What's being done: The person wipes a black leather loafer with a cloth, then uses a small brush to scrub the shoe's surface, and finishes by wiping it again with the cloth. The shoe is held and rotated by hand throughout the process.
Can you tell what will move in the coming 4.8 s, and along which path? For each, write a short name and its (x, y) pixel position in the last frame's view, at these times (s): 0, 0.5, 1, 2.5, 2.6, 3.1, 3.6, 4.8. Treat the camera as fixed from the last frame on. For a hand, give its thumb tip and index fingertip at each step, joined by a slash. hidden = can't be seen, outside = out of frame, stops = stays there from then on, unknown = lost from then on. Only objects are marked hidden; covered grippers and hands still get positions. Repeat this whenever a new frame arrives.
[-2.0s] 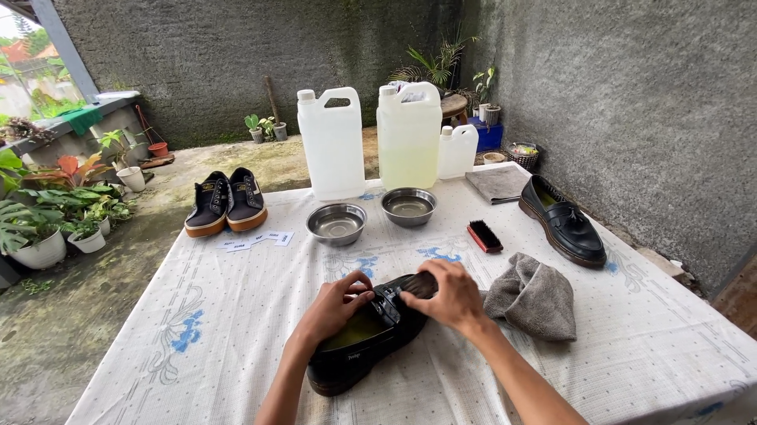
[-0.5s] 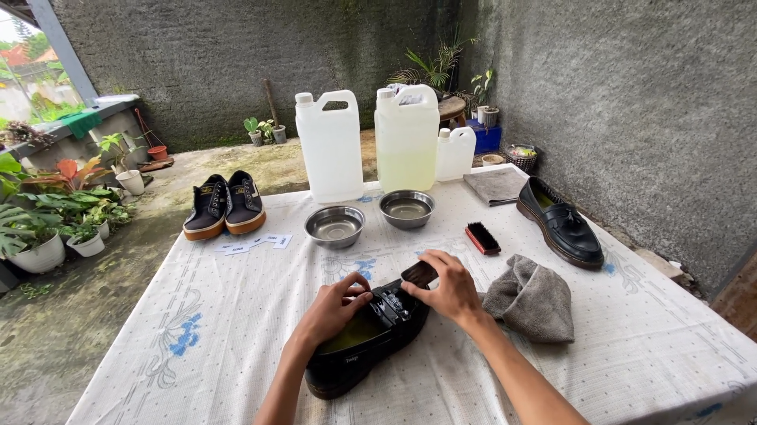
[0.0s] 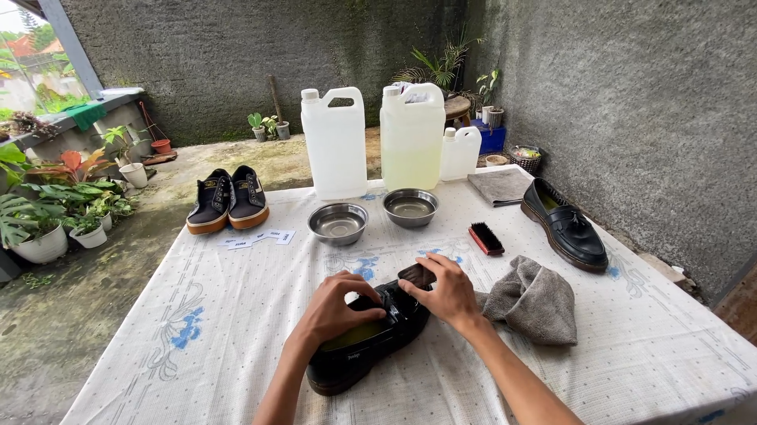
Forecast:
small brown wooden brush: (416, 277) (403, 276) (390, 274) (383, 278) (379, 279) (370, 284) (370, 284) (391, 281)
left hand: (388, 314)/(379, 305) (365, 295)/(374, 282) (349, 274)/(358, 284) (348, 263)/(354, 278) (348, 262)/(354, 278) (346, 262)/(355, 278) (338, 259)/(353, 278) (366, 351)/(369, 283)
right hand: (399, 284)/(417, 264) (385, 283)/(404, 264) (373, 281)/(392, 267) (367, 281)/(378, 266) (362, 282)/(372, 266) (351, 290)/(361, 271) (351, 288)/(359, 272) (376, 291)/(384, 272)

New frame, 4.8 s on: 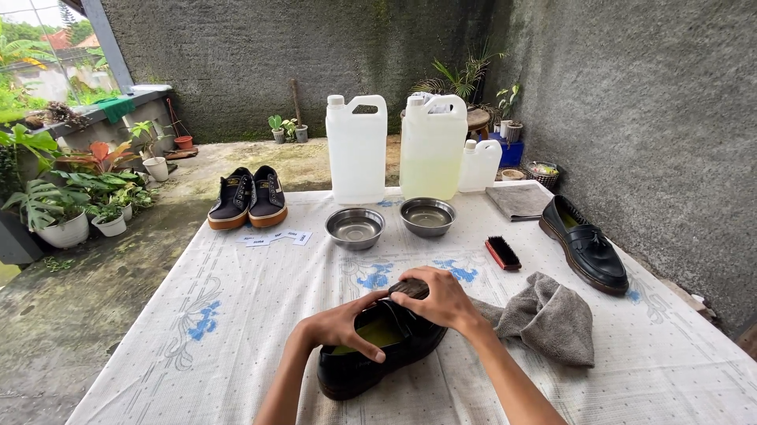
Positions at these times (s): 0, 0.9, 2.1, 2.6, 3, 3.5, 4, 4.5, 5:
small brown wooden brush: (408, 289) (394, 291) (409, 290) (412, 291) (393, 300) (398, 298) (395, 303) (394, 304) (387, 301)
left hand: (382, 358)/(386, 290) (382, 365)/(378, 299) (381, 364)/(395, 275) (383, 365)/(377, 275) (366, 389)/(370, 314) (364, 378)/(346, 326) (363, 382)/(346, 328) (360, 354)/(348, 332) (358, 351)/(348, 335)
right hand: (393, 298)/(401, 280) (375, 293)/(384, 284) (393, 296)/(404, 276) (396, 295)/(404, 281) (378, 309)/(372, 287) (384, 308)/(377, 289) (381, 314)/(372, 297) (377, 315)/(370, 295) (370, 307)/(368, 289)

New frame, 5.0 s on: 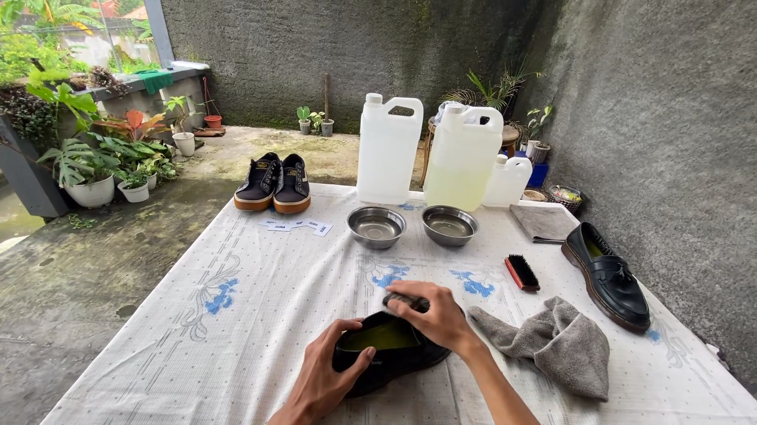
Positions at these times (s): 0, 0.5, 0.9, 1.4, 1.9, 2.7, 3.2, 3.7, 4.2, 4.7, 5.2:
small brown wooden brush: (406, 303) (404, 302) (420, 296) (426, 299) (441, 296) (428, 298) (452, 292) (432, 296) (409, 310) (429, 301) (443, 297)
right hand: (390, 307)/(387, 289) (387, 306)/(387, 290) (403, 302)/(408, 287) (408, 308)/(410, 294) (423, 302)/(435, 288) (408, 305)/(416, 290) (437, 292)/(450, 285) (416, 302)/(422, 289) (395, 317)/(389, 297) (410, 306)/(420, 293) (428, 301)/(442, 294)

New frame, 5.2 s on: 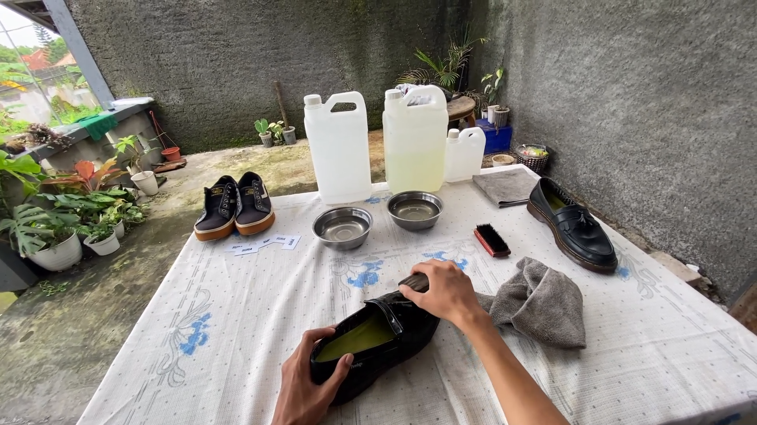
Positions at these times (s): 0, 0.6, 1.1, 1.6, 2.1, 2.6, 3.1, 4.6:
small brown wooden brush: (414, 283) (417, 284) (397, 297) (405, 290) (411, 292) (421, 290) (422, 292) (432, 285)
right hand: (399, 291)/(413, 280) (402, 292)/(414, 276) (379, 309)/(381, 286) (389, 301)/(398, 281) (397, 303)/(401, 286) (406, 305)/(407, 287) (408, 309)/(410, 290) (422, 299)/(420, 276)

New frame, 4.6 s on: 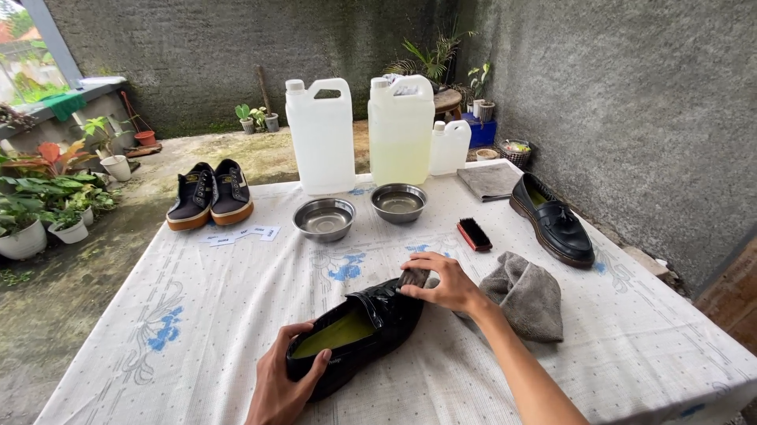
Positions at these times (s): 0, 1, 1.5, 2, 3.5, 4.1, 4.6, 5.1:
small brown wooden brush: (414, 279) (402, 305) (391, 310) (381, 315) (397, 299) (382, 313) (390, 310) (413, 297)
right hand: (403, 293)/(402, 269) (389, 325)/(390, 292) (367, 323)/(390, 300) (357, 329)/(379, 299) (371, 310)/(399, 285) (358, 330)/(382, 296) (367, 327)/(388, 295) (393, 315)/(414, 283)

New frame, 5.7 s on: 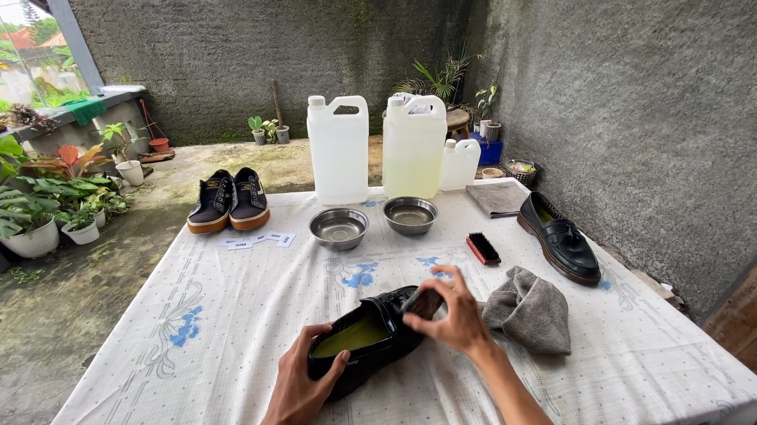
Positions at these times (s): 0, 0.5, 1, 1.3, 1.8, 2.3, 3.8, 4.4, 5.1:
black leather tassel loafer: (368, 340) (368, 338) (367, 337) (368, 337) (368, 337) (369, 338) (372, 338) (381, 341) (386, 351)
small brown wooden brush: (423, 303) (426, 295) (425, 294) (418, 297) (420, 290) (424, 284) (430, 283) (431, 271) (413, 295)
left hand: (347, 354)/(335, 335) (349, 354)/(336, 335) (350, 355)/(337, 332) (350, 354)/(336, 332) (350, 356)/(337, 334) (349, 356)/(336, 335) (349, 362)/(338, 337) (371, 394)/(359, 360) (382, 409)/(376, 382)
right hand: (406, 321)/(422, 294) (408, 310)/(428, 284) (406, 309)/(428, 284) (405, 314)/(417, 283) (407, 309)/(414, 280) (411, 302)/(419, 274) (417, 298)/(422, 272) (411, 281)/(424, 259) (403, 319)/(394, 287)

